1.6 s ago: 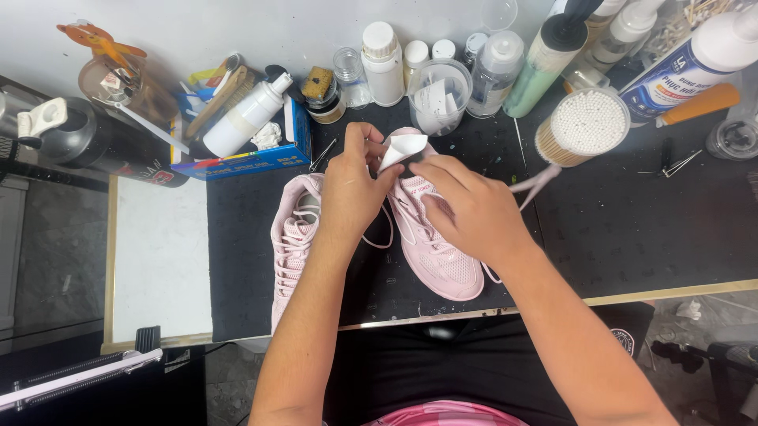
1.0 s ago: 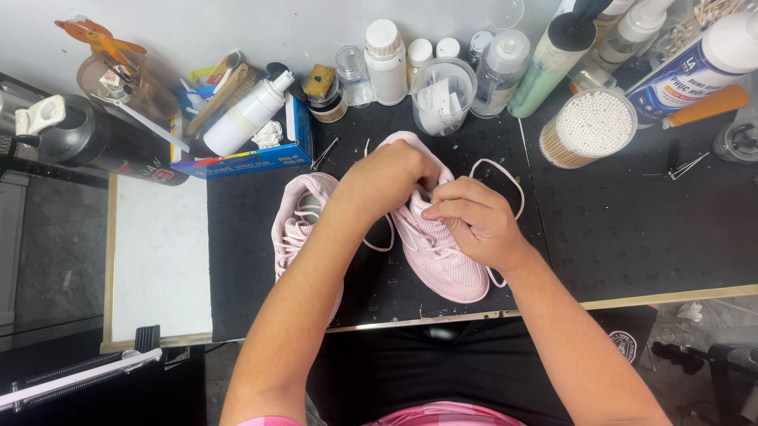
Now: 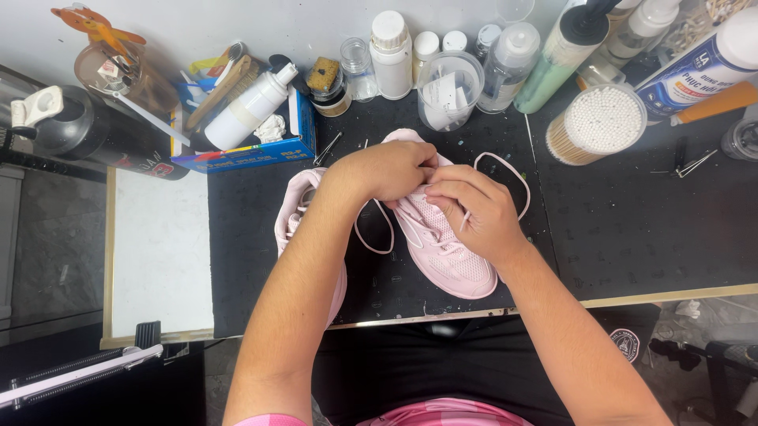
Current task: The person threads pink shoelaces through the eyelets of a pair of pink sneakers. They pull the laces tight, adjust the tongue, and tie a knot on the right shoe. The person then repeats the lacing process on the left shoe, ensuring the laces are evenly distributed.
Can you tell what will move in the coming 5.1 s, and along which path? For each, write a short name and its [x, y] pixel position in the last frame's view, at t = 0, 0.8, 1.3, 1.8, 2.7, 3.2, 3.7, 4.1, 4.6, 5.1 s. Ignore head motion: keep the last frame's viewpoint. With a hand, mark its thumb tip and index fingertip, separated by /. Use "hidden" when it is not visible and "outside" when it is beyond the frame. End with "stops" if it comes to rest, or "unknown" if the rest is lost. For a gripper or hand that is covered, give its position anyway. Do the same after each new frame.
pink sneaker: [441, 231] [444, 225] [419, 217] [419, 202] [417, 202] [423, 212] stops
pink shoelace: [445, 233] [453, 225] [462, 251] [454, 244] [449, 244] [416, 228] [355, 226] [443, 236] [407, 215] [426, 226]
left hand: [428, 175]/[430, 177] [408, 207]/[433, 150] [420, 194]/[411, 171] [443, 239]/[441, 225] [439, 235]/[434, 227] [368, 218]/[375, 218] [12, 234]/[25, 241] [438, 248]/[429, 231] [388, 209]/[378, 202] [407, 220]/[406, 204]
right hand: [430, 197]/[435, 188] [439, 197]/[447, 180] [481, 224]/[478, 223] [459, 234]/[464, 229] [451, 228]/[446, 214] [455, 218]/[446, 208] stops

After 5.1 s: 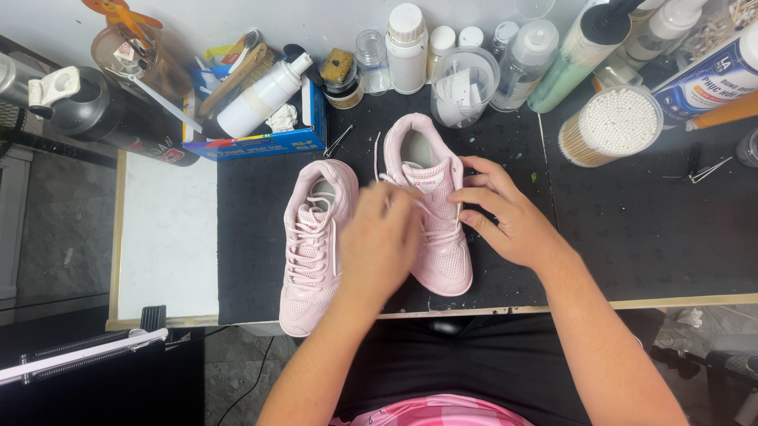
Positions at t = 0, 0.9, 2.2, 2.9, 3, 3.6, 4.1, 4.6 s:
pink sneaker: [431, 207] [422, 197] [420, 196] [420, 191] [422, 188] [421, 187] [419, 197] [425, 195]
pink shoelace: [432, 220] [440, 225] [442, 232] [453, 228] [452, 230] [447, 225] [446, 234] [441, 220]
left hand: [414, 214]/[413, 197] [443, 229]/[441, 225] [440, 243]/[442, 227] [459, 236]/[451, 227] [461, 238]/[456, 227] [453, 233]/[445, 218] [446, 244]/[444, 236] [428, 216]/[433, 202]
right hand: [460, 216]/[453, 202] [454, 225]/[455, 215] [456, 231]/[452, 224] [462, 232]/[456, 214] [463, 230]/[458, 212] [459, 227]/[457, 218] [458, 242]/[458, 233] [455, 234]/[459, 230]

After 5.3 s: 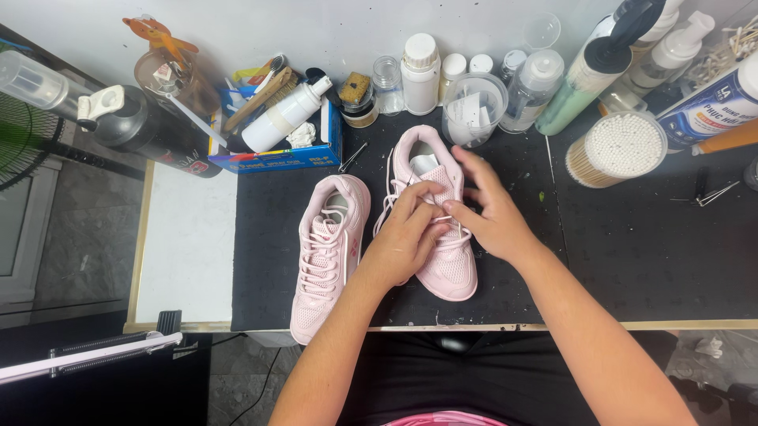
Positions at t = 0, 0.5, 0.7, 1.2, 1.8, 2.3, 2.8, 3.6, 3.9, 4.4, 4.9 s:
pink shoelace: [448, 227] [431, 217] [431, 217] [429, 212] [443, 215] [441, 224] [453, 235] [455, 232] [449, 231] [442, 221] [431, 235]
left hand: [446, 231]/[440, 215] [419, 207]/[417, 207] [419, 205]/[419, 203] [417, 191]/[419, 177] [430, 207]/[432, 191] [426, 202]/[426, 193] [433, 220]/[438, 188] [451, 241]/[442, 230] [435, 224]/[443, 208] [439, 209]/[429, 200] [427, 202]/[421, 188]
right hand: [451, 206]/[455, 154] [451, 208]/[445, 162] [451, 207]/[447, 160] [436, 229]/[436, 208] [449, 212]/[451, 208] [462, 214]/[458, 193] [470, 238]/[468, 229] [461, 235]/[466, 221] [432, 269]/[465, 209] [436, 269]/[463, 207] [439, 269]/[465, 202]

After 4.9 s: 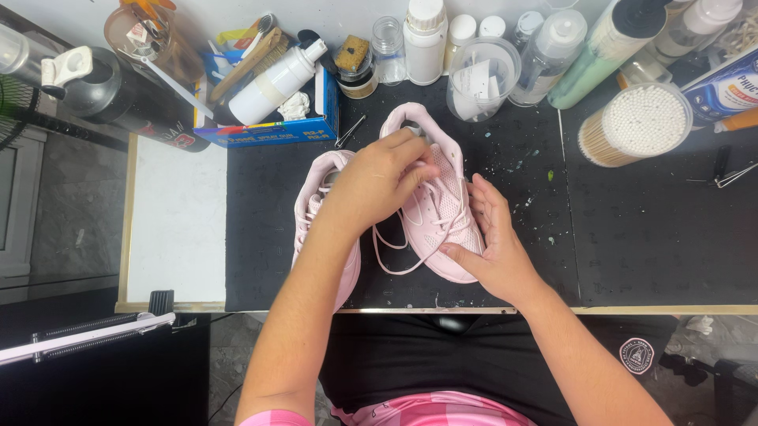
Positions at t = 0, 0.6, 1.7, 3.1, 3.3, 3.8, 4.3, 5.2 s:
pink shoelace: [436, 213] [429, 217] [420, 200] [515, 212] [551, 214] [476, 211] [454, 203] [452, 203]
left hand: [433, 177]/[426, 162] [444, 169]/[437, 157] [409, 160]/[387, 163] [400, 179]/[396, 195] [401, 178]/[405, 194] [450, 234]/[456, 217] [448, 228]/[451, 214] [442, 220]/[448, 204]
right hand: [443, 249]/[473, 178] [438, 240]/[442, 214] [440, 244]/[460, 200] [705, 156]/[673, 181] [722, 162]/[701, 167] [526, 202]/[510, 186] [480, 220]/[471, 210] [480, 215]/[465, 201]

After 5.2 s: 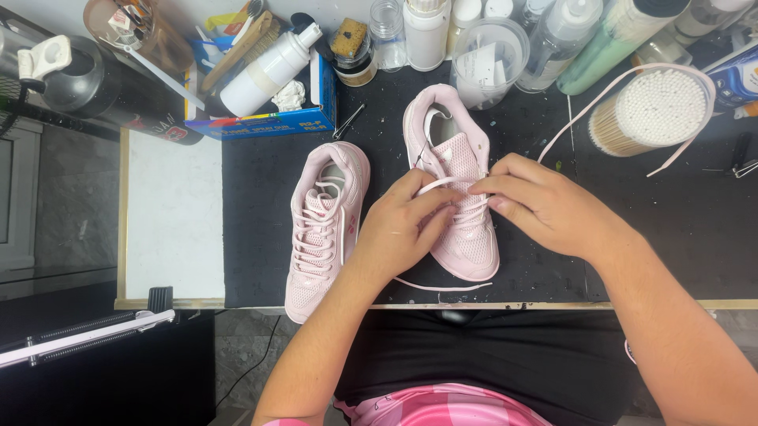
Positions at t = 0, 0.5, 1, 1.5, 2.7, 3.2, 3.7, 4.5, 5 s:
pink shoelace: [462, 195] [479, 200] [454, 198] [490, 218] [475, 198] [448, 209] [475, 195] [516, 193] [513, 203]
left hand: [452, 214]/[458, 197] [456, 209]/[455, 192] [238, 134]/[229, 108] [447, 249]/[458, 234] [438, 206]/[433, 192] [450, 209]/[443, 194] [438, 217]/[458, 187] [438, 212]/[455, 188] [447, 216]/[460, 189]
right hand: [491, 208]/[475, 193] [496, 209]/[484, 191] [514, 208]/[499, 192] [454, 248]/[457, 195] [501, 204]/[501, 189] [457, 208]/[455, 195] [507, 190]/[509, 177] outside [642, 160]/[644, 149]

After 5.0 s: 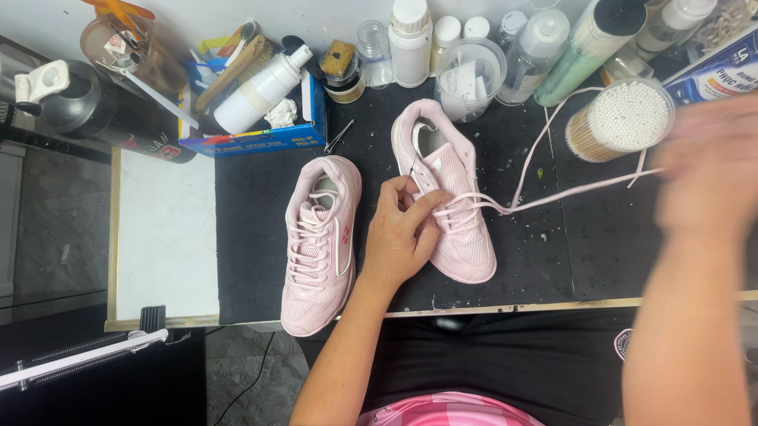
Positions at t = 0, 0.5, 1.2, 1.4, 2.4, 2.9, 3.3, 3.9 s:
pink shoelace: [497, 207] [460, 201] [457, 203] [458, 204] [458, 204] [463, 205] [475, 199] [485, 199]
left hand: [435, 221]/[446, 196] [438, 211]/[430, 200] [440, 234]/[429, 223] [450, 231]/[431, 212] [427, 220]/[427, 219] [438, 215]/[435, 206] [456, 213]/[436, 198] [459, 216]/[446, 198]
right hand: [613, 163]/[613, 153] [478, 200]/[480, 187] [473, 202]/[480, 193] [472, 199]/[478, 190] [481, 187]/[489, 186] [490, 193]/[502, 192] [522, 186]/[534, 184] [561, 168]/[565, 173]

